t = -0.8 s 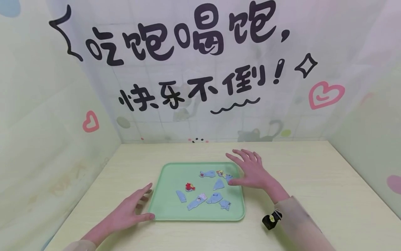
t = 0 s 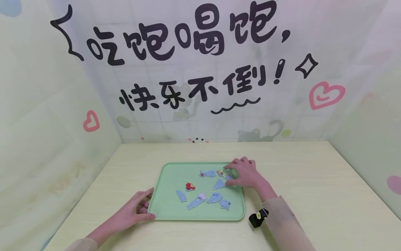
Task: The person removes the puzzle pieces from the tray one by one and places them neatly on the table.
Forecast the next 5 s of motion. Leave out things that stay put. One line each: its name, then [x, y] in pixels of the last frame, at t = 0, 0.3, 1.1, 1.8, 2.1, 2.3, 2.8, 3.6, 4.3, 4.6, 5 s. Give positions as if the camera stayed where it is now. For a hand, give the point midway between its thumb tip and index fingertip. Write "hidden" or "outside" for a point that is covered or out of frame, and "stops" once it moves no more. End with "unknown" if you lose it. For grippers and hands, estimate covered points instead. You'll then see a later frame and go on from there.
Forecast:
long blue and yellow puzzle piece: [225, 176] [225, 176] [223, 176] [226, 167] [233, 161] [239, 159] [245, 160] [247, 163] stops
right hand: [218, 175] [219, 178] [218, 178] [221, 169] [228, 163] [234, 159] [241, 158] [242, 162] [242, 162] [241, 160] [231, 157]

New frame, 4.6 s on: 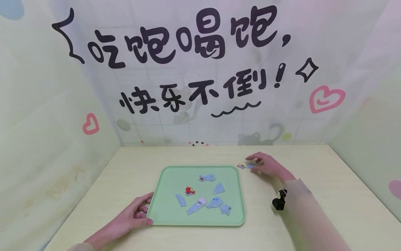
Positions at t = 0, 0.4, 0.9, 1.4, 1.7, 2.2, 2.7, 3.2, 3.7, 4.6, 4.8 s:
triangular blue puzzle piece: [219, 189] [219, 189] [219, 189] [219, 189] [219, 190] [220, 191] [222, 189] [228, 180] [241, 165] [262, 158] [264, 160]
right hand: [241, 164] [231, 160] [216, 174] [211, 188] [212, 190] [212, 192] [215, 190] [221, 181] [233, 167] [254, 159] [255, 160]

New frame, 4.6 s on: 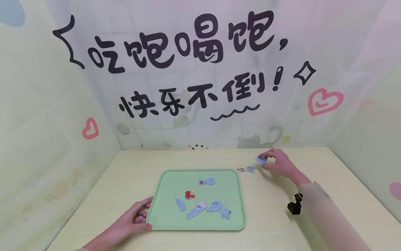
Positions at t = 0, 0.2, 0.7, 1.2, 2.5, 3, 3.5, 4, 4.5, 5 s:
triangular blue puzzle piece: [261, 161] [263, 163] [264, 166] [264, 168] stops
right hand: [253, 161] [255, 163] [257, 166] [256, 167] [257, 169] [256, 170] [254, 168] [232, 163] [214, 178] [207, 197]

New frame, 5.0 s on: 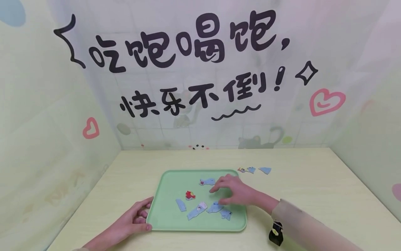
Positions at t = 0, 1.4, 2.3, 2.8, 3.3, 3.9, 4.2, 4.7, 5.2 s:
rounded blue puzzle piece with dark marking: [216, 208] [215, 209] [219, 195] [239, 174] [261, 164] [279, 162] [281, 165] [282, 169] [282, 170]
right hand: [207, 197] [209, 209] [212, 194] [232, 174] [254, 163] [271, 162] [273, 164] [274, 168] [274, 168]

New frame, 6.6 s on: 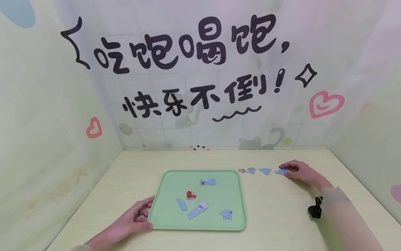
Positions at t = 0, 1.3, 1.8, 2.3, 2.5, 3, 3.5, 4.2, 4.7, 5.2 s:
star-shaped blue puzzle piece: [226, 214] [226, 214] [226, 214] [226, 214] [226, 214] [227, 215] [228, 217] [232, 218] [233, 214] [243, 197]
right hand: [274, 170] [242, 171] [224, 192] [219, 207] [219, 212] [220, 216] [221, 219] [223, 219] [226, 214] [235, 198]

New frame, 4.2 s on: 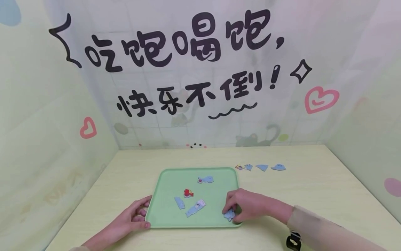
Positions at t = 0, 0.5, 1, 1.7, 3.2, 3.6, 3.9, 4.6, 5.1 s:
star-shaped blue puzzle piece: [229, 215] [230, 212] [240, 194] [263, 169] [294, 164] stops
right hand: [221, 216] [223, 212] [232, 195] [255, 169] [285, 163] stops

